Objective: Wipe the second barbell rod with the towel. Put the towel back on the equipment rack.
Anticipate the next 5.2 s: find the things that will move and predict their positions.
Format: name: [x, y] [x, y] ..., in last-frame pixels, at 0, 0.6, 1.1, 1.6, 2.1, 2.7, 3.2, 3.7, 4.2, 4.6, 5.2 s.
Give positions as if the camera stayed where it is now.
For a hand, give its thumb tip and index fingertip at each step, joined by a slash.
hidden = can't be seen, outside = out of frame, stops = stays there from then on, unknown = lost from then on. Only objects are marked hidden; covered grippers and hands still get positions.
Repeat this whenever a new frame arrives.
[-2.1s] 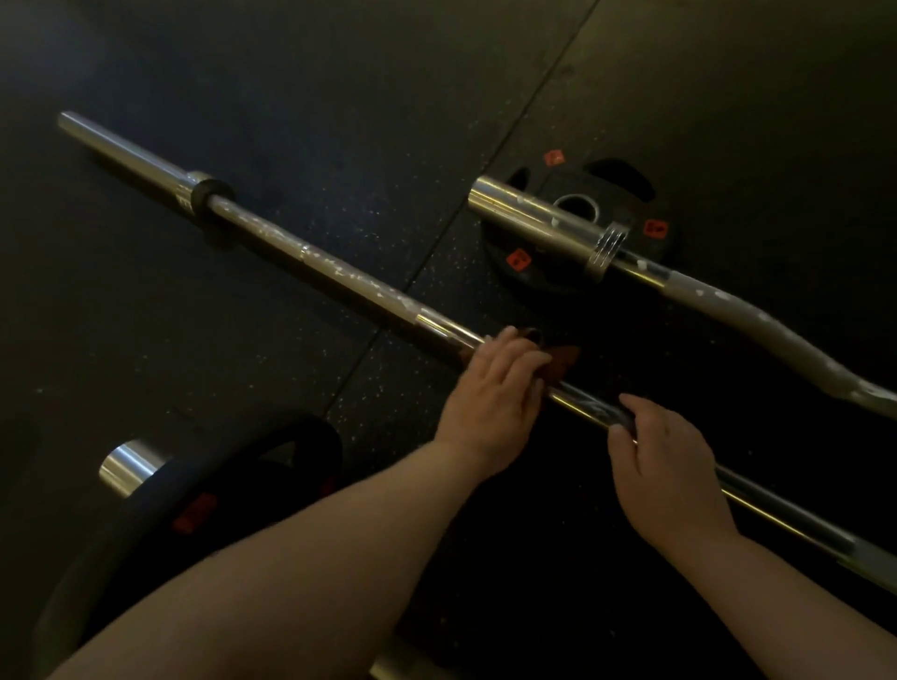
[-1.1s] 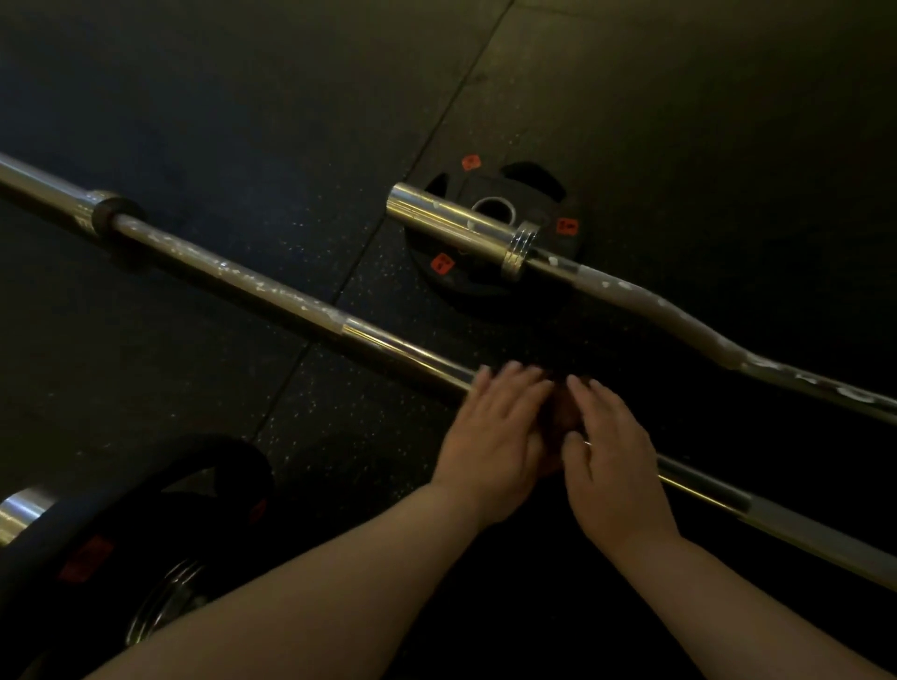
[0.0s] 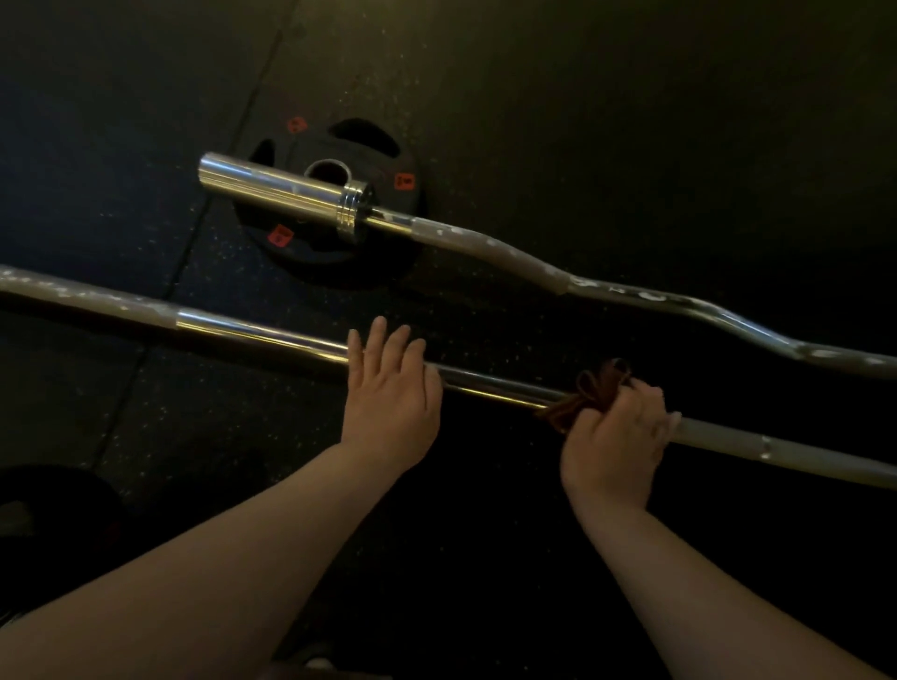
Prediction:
dark reddish-brown towel: [594, 397] [564, 402] [681, 434] [718, 439] [663, 423] [649, 398] [582, 395] [555, 384] [550, 401] [588, 423] hidden
left hand: [430, 378]/[422, 349] [492, 388]/[480, 351] [555, 405]/[543, 364] [574, 411]/[570, 372] [556, 427]/[560, 373] [550, 422]/[552, 371] [544, 422]/[549, 369] [552, 415]/[554, 386] [519, 341]/[544, 324] [564, 366]/[578, 342] unknown
right hand: [597, 417]/[613, 398] [581, 410]/[574, 372] [715, 454]/[703, 404] [754, 451]/[732, 419] [697, 431]/[678, 403] [645, 425]/[652, 398] [599, 419]/[598, 372] [560, 405]/[546, 364] [597, 382]/[576, 360] [662, 328]/[634, 320] unknown

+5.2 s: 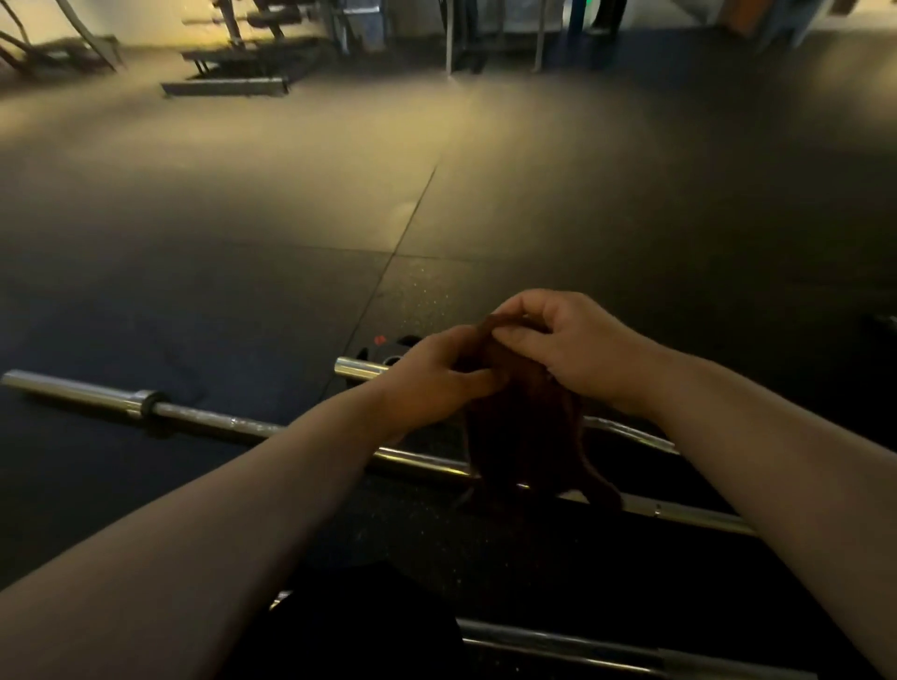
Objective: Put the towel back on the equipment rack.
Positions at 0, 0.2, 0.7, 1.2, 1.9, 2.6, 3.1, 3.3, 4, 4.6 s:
dark reddish-brown towel: [526, 421] [552, 398] [517, 314] [491, 370] [568, 372] [611, 314] [601, 371] [552, 354] [396, 290] [303, 51]
left hand: [500, 378]/[509, 349] [485, 364]/[487, 350] [344, 243]/[326, 236] [417, 205]/[416, 249] [504, 298]/[491, 315] [372, 205]/[411, 236] [429, 201]/[431, 252] [407, 254]/[421, 219] [363, 275]/[358, 280] [256, 63]/[255, 44]
right hand: [495, 333]/[485, 331] [556, 277]/[556, 278] [680, 228]/[668, 225] [606, 199]/[590, 205] [573, 134]/[549, 118] [691, 71]/[650, 129] [618, 171]/[545, 256] [634, 280]/[571, 242] [424, 283]/[432, 284] [327, 8]/[333, 40]

